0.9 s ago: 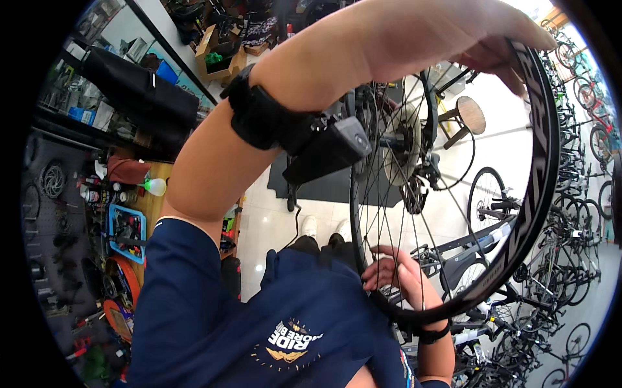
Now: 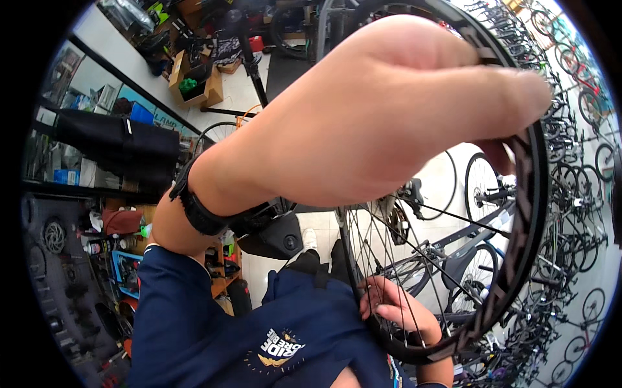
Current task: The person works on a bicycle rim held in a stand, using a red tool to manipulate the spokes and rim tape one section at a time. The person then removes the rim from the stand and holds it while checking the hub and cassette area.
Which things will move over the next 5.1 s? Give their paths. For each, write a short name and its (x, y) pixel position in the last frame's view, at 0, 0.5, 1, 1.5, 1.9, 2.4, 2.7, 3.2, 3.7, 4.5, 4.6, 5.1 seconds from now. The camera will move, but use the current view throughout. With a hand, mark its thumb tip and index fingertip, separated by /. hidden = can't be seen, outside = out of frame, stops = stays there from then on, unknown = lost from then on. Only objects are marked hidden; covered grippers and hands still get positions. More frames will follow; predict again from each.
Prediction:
black tireless rear bicycle wheel with cassette: (398, 189) (364, 181) (349, 189) (346, 206) (349, 224) (337, 290) (317, 316) (301, 286) (334, 241) (380, 177) (379, 174) (399, 135)
black rear derailleur with chain: (404, 207) (404, 207) (391, 197) (391, 205) (390, 197) (399, 204) (404, 208) stops
left hand: (523, 122)/(513, 129) (478, 160)/(475, 130) (461, 179)/(452, 148) (392, 239)/(391, 208) (412, 305)/(415, 262) (350, 356)/(348, 330) (317, 359)/(313, 343) (290, 304)/(283, 297) (312, 270)/(305, 267) (371, 204)/(364, 202) (375, 199)/(368, 197) (392, 156)/(382, 152)
right hand: (376, 309)/(361, 285) (408, 236)/(423, 230) (375, 233)/(385, 236) (374, 238)/(385, 240) (374, 230)/(383, 232) (380, 226)/(393, 230) (391, 231)/(403, 234) (442, 271)/(445, 271) (468, 188)/(465, 190) (489, 152)/(488, 151) (494, 146)/(493, 146) (489, 138)/(487, 141)

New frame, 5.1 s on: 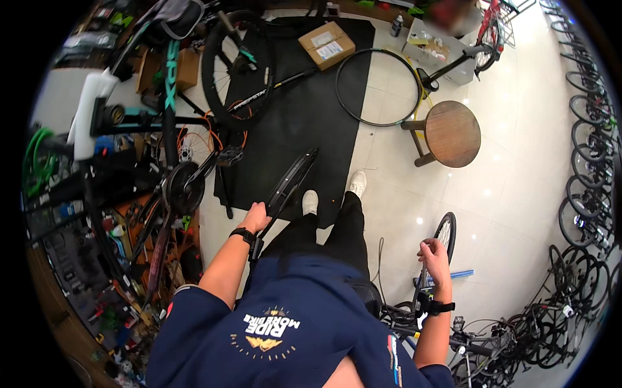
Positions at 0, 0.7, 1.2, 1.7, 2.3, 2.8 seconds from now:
black tireless rear bicycle wheel with cassette: (287, 194) (310, 161) (303, 172) (299, 166) stops
left hand: (269, 218)/(263, 209) (289, 187)/(284, 185) (267, 197)/(265, 197) (264, 184)/(256, 186) (247, 235)/(247, 235) (243, 267)/(244, 266)
right hand: (421, 245)/(422, 244) (378, 253)/(383, 253) (340, 259)/(363, 251) (339, 260)/(368, 247) (342, 247)/(357, 244) (384, 198)/(391, 199)

